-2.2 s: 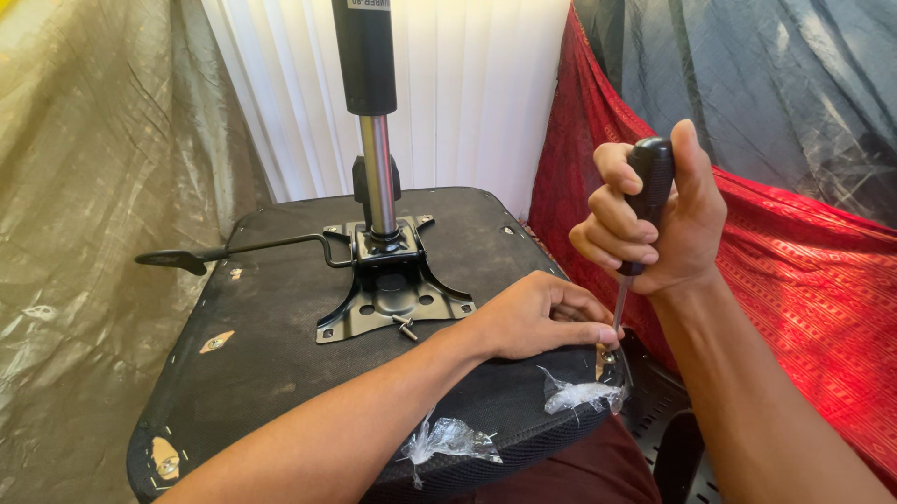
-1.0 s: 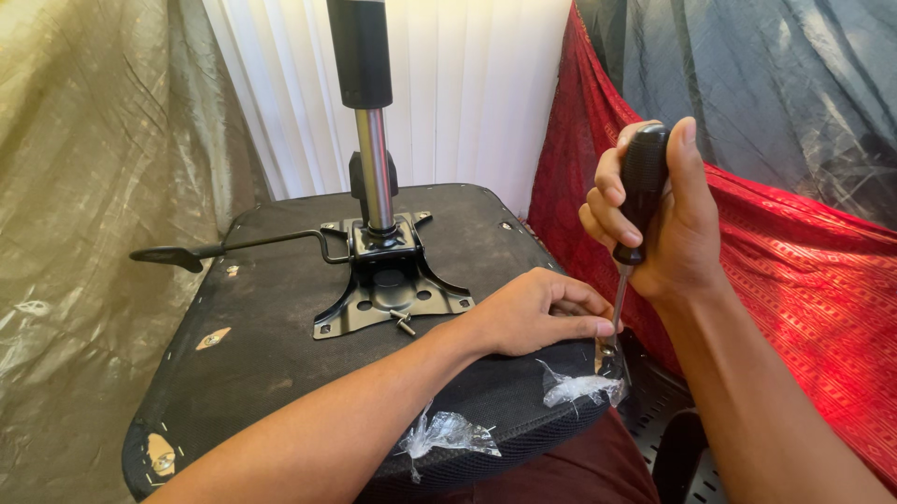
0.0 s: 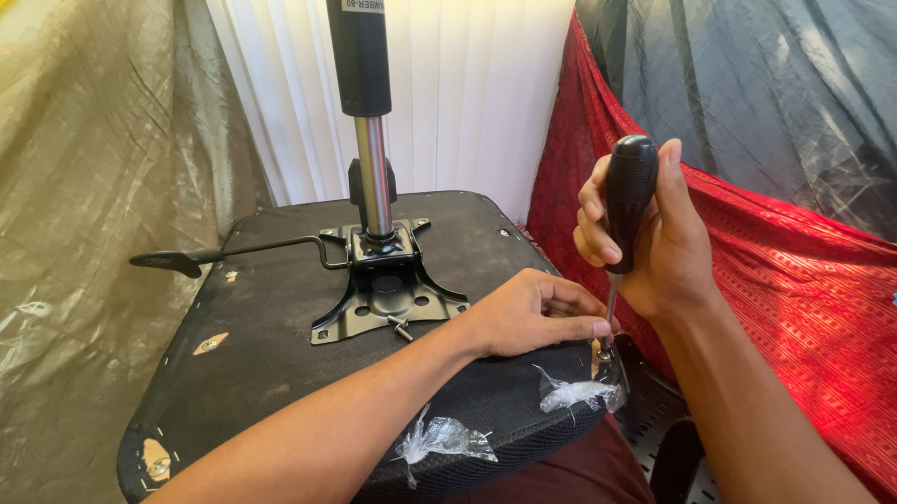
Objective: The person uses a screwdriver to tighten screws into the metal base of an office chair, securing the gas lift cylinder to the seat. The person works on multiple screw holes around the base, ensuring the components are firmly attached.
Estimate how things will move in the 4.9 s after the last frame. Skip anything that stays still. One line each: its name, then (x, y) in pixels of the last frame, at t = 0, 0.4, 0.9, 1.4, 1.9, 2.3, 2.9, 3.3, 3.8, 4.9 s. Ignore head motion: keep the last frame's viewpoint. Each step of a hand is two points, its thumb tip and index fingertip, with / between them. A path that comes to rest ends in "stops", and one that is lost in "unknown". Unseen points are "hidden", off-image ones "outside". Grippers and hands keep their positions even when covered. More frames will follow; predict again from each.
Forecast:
right hand: (683, 147)/(601, 183) (695, 146)/(600, 171) (688, 152)/(572, 177) (682, 149)/(582, 194) (696, 149)/(594, 181) (695, 155)/(606, 186) (685, 150)/(599, 194) (688, 149)/(599, 181) (709, 146)/(623, 176) (705, 151)/(619, 185)

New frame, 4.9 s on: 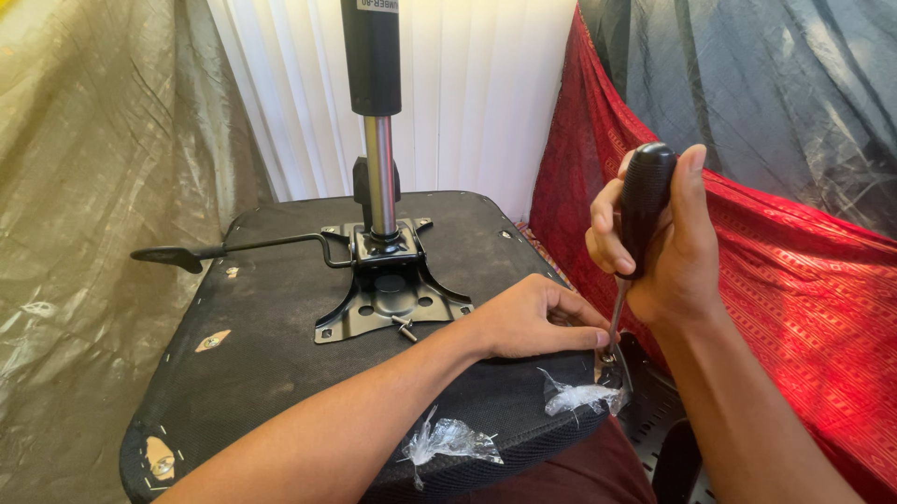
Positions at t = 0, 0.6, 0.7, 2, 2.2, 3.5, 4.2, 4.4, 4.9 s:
left hand: (599, 337)/(608, 333) (580, 331)/(607, 330) (579, 331)/(606, 329) (599, 362)/(607, 348) (597, 366)/(608, 353) (603, 367)/(603, 353) (581, 358)/(603, 355) (578, 357)/(602, 354) (580, 347)/(601, 340)
right hand: (712, 149)/(623, 183) (706, 146)/(620, 179) (703, 146)/(615, 180) (704, 151)/(609, 182) (698, 145)/(596, 182) (677, 150)/(608, 174) (668, 156)/(606, 178) (693, 147)/(596, 180) (690, 153)/(615, 181)

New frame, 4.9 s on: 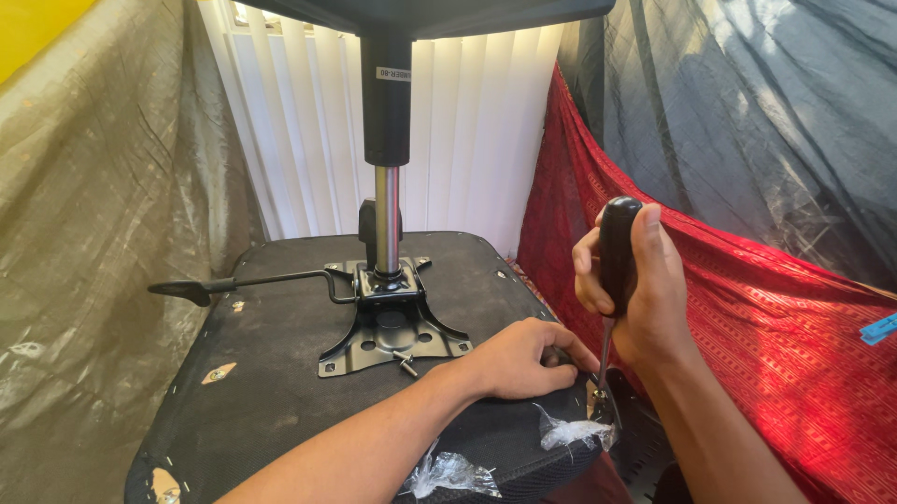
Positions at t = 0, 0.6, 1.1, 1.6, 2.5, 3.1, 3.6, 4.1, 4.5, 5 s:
left hand: (570, 378)/(590, 372) (569, 376)/(589, 372) (568, 375)/(589, 376) (568, 384)/(590, 385) (590, 394)/(592, 380) (590, 399)/(591, 381) (584, 391)/(594, 382) (574, 384)/(592, 381) (574, 384)/(590, 380) (573, 377)/(586, 373)
right hand: (663, 208)/(599, 227) (669, 207)/(615, 236) (679, 203)/(587, 207) (674, 200)/(590, 222) (683, 210)/(610, 227) (678, 207)/(600, 233) (671, 207)/(601, 231) (677, 207)/(598, 224) (689, 200)/(590, 206) (682, 195)/(587, 212)

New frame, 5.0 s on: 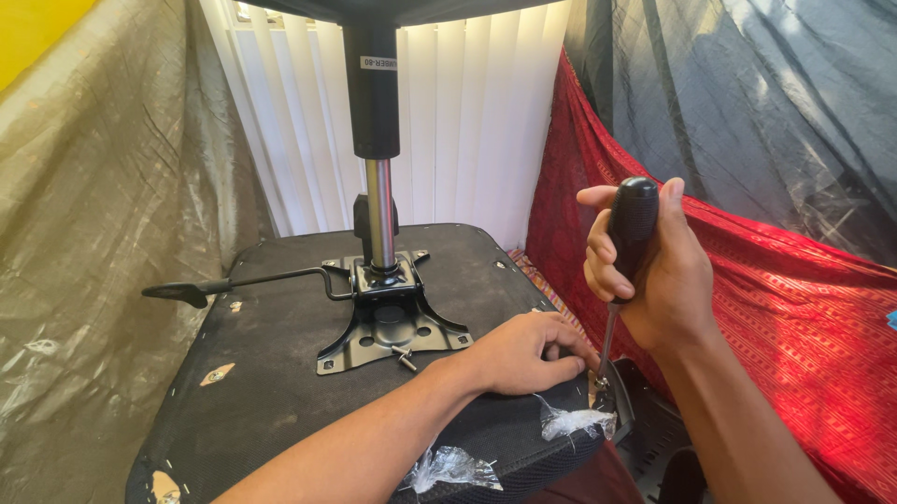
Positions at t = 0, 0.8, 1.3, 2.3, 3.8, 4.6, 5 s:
left hand: (578, 369)/(592, 365) (586, 376)/(597, 367) (588, 376)/(596, 363) (583, 375)/(594, 365) (583, 375)/(593, 367) (586, 374)/(594, 365) (566, 319)/(575, 315)
right hand: (689, 178)/(590, 199) (684, 180)/(594, 202) (681, 181)/(598, 201) (682, 184)/(594, 207) (684, 189)/(605, 211) (672, 193)/(591, 201) (669, 187)/(588, 206)

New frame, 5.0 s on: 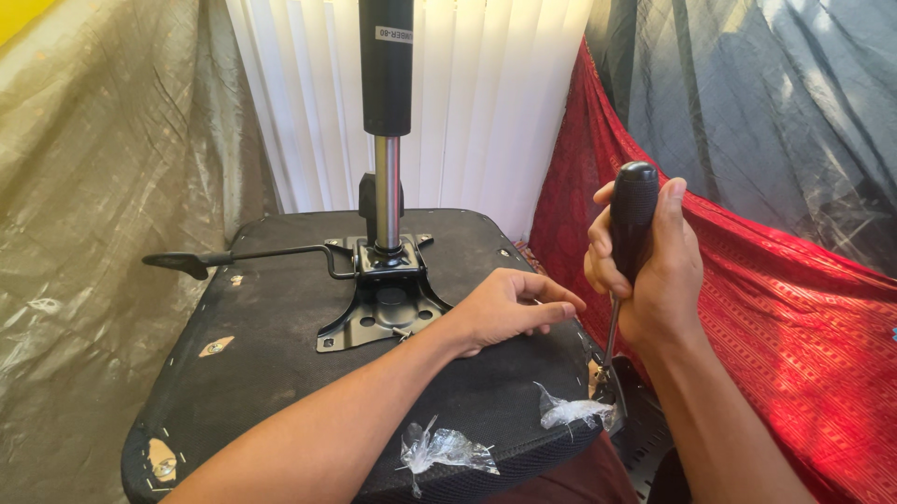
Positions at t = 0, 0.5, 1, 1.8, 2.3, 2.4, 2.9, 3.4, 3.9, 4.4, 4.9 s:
black-handled screwdriver: (625, 260) (623, 260) (616, 262) (606, 278) (610, 277) (605, 279) (509, 260) (452, 239) (446, 237) (558, 227) (662, 248)
small metal screw: (603, 371) (603, 372) (603, 379) (603, 398) (602, 390) (603, 392) hidden hidden hidden (600, 382) (600, 382)
left hand: (571, 313)/(581, 309) (578, 358)/(590, 353) (584, 377)/(594, 368) (584, 398)/(597, 387) (588, 389)/(592, 372) (593, 389)/(598, 366) (590, 393)/(600, 364) (588, 401)/(594, 363) (580, 392)/(588, 367) (585, 388)/(595, 373) (591, 383)/(607, 374)
right hand: (692, 182)/(604, 198) (688, 182)/(604, 200) (671, 186)/(597, 210) (641, 205)/(603, 220) (662, 197)/(578, 223) (654, 196)/(571, 225) (425, 234)/(463, 245) (380, 212)/(392, 215) (383, 213)/(402, 222) (512, 168)/(514, 173) (650, 165)/(650, 186)

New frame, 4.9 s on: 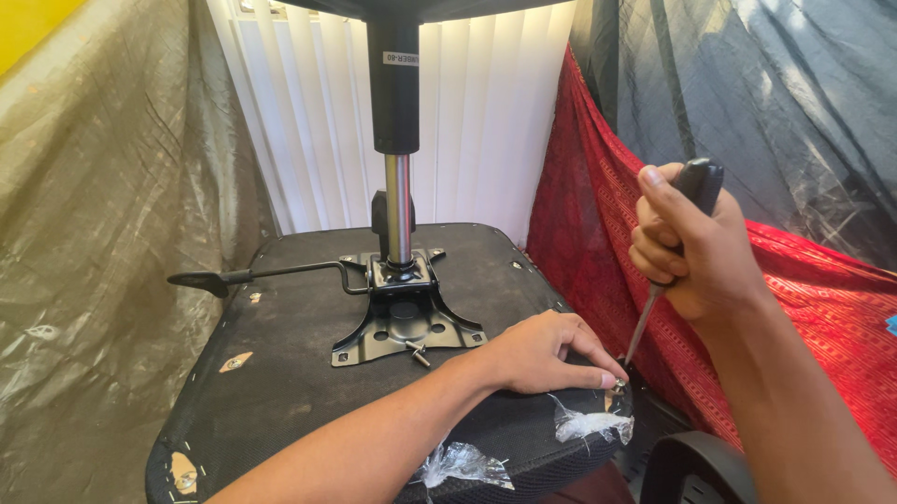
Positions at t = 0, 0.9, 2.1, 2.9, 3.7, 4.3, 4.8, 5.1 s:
black-handled screwdriver: (671, 252) (681, 258) (657, 266) stops
left hand: (607, 387)/(622, 377) (575, 371)/(617, 372) (614, 381)/(619, 372) (616, 380)/(615, 370) (600, 376)/(610, 370) (576, 368)/(609, 367) (574, 365)/(612, 363) (579, 371)/(611, 370)
right hand: (655, 173)/(656, 193) (672, 181)/(673, 202) (698, 172)/(639, 202) (726, 171)/(645, 207) (724, 164)/(623, 196) (718, 172)/(635, 197) (713, 172)/(633, 194) (720, 167)/(628, 205)

